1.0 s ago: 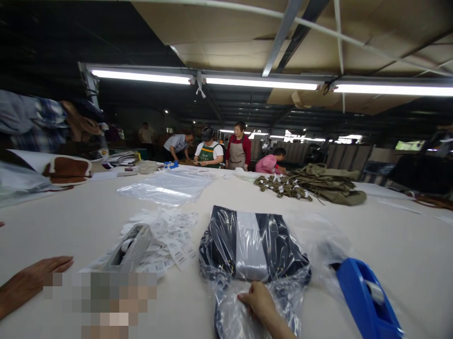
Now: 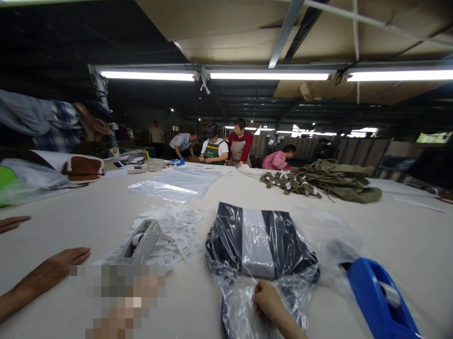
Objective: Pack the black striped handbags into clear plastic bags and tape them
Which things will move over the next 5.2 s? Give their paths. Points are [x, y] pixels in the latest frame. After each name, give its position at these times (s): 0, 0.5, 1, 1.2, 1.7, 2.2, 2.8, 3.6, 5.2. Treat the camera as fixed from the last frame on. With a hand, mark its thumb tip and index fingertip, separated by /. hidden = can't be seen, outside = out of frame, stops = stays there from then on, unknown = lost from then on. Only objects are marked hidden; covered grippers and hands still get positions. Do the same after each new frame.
right hand: [258, 298]/[253, 295] [264, 298]/[258, 295] outside outside outside outside outside outside outside

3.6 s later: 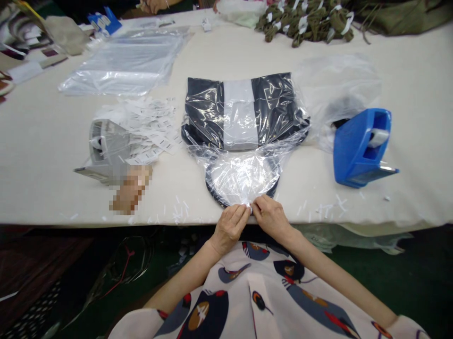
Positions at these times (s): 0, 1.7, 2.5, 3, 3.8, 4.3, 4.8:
black striped handbag in clear plastic bag: [242, 137] [240, 139] [237, 140] stops
right hand: [254, 203]/[256, 210] [395, 185]/[395, 187] [376, 195]/[373, 198] [293, 214]/[290, 213] [267, 208]/[266, 210] [261, 203]/[262, 206] [245, 198]/[252, 202]

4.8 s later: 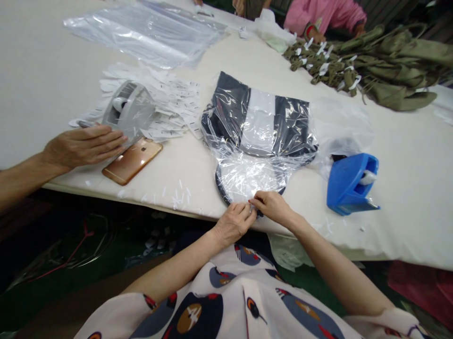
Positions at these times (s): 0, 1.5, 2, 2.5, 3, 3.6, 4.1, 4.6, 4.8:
right hand: [251, 199]/[256, 205] [257, 200]/[265, 199] [382, 194]/[377, 199] unknown

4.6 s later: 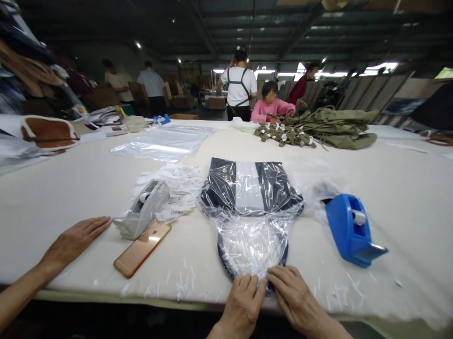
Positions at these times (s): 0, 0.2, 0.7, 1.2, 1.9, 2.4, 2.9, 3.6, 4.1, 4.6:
black striped handbag in clear plastic bag: [250, 209] [253, 208] [256, 207] [258, 209] [249, 217] [241, 224] [249, 227] [280, 220] [282, 221] [289, 220]
left hand: [259, 293]/[265, 281] [259, 291]/[265, 277] [246, 285]/[248, 272] [225, 275]/[234, 261] [197, 245]/[207, 246] unknown
right hand: [280, 285]/[265, 276] [280, 290]/[266, 277] [276, 285]/[267, 280] [301, 285]/[289, 272] [251, 294]/[251, 294] [306, 208]/[312, 207] [307, 220]/[305, 218] [316, 304]/[307, 294] [336, 295]/[328, 289] [329, 276]/[321, 270]

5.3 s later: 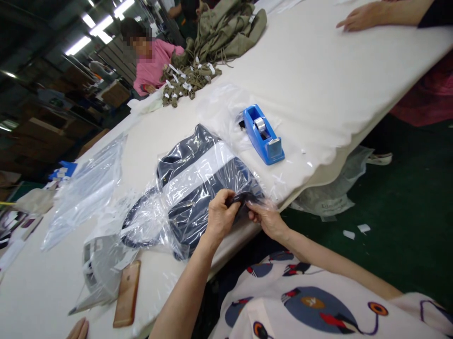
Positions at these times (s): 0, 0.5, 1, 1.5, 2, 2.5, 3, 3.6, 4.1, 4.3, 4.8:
black striped handbag in clear plastic bag: [196, 189] [197, 193] [192, 197] [189, 202] [187, 199] [188, 201] [184, 201] stops
left hand: [235, 202]/[236, 200] [240, 205]/[244, 195] [253, 217]/[251, 203] [249, 204]/[249, 199] [250, 205]/[251, 201] [254, 207]/[254, 206] [251, 207]/[251, 202] [250, 204]/[251, 197] stops
right hand: [246, 202]/[250, 206] [246, 202]/[250, 213] [245, 203]/[258, 216] [259, 213]/[259, 209] [256, 195]/[262, 189] [259, 199]/[262, 193] [250, 197]/[258, 196] [253, 197]/[260, 198] [265, 136]/[270, 139] [263, 137]/[270, 137] [274, 157]/[279, 158]

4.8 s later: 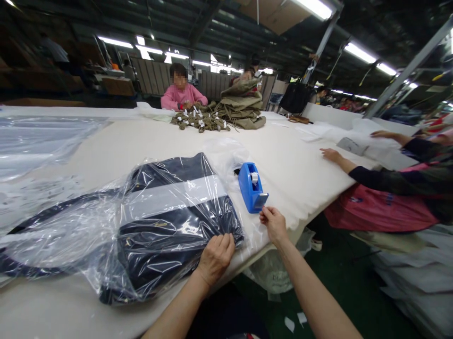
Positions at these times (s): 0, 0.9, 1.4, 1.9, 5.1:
black striped handbag in clear plastic bag: [159, 219] [155, 219] [156, 219] [156, 220] [171, 219]
left hand: [230, 243]/[234, 235] [233, 246]/[233, 241] [231, 245]/[234, 236] [233, 246]/[234, 234] [238, 249]/[230, 238]
right hand: [263, 206]/[264, 210] [234, 244]/[239, 251] [234, 239]/[240, 251] [236, 251]/[239, 251] unknown

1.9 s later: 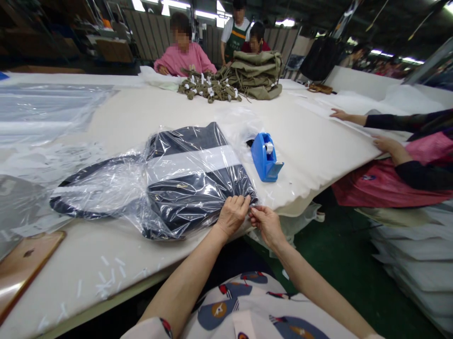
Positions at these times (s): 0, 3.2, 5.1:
black striped handbag in clear plastic bag: [179, 180] [191, 181] [196, 155]
left hand: [248, 206]/[249, 197] [253, 209]/[245, 200] [189, 128]/[184, 127]

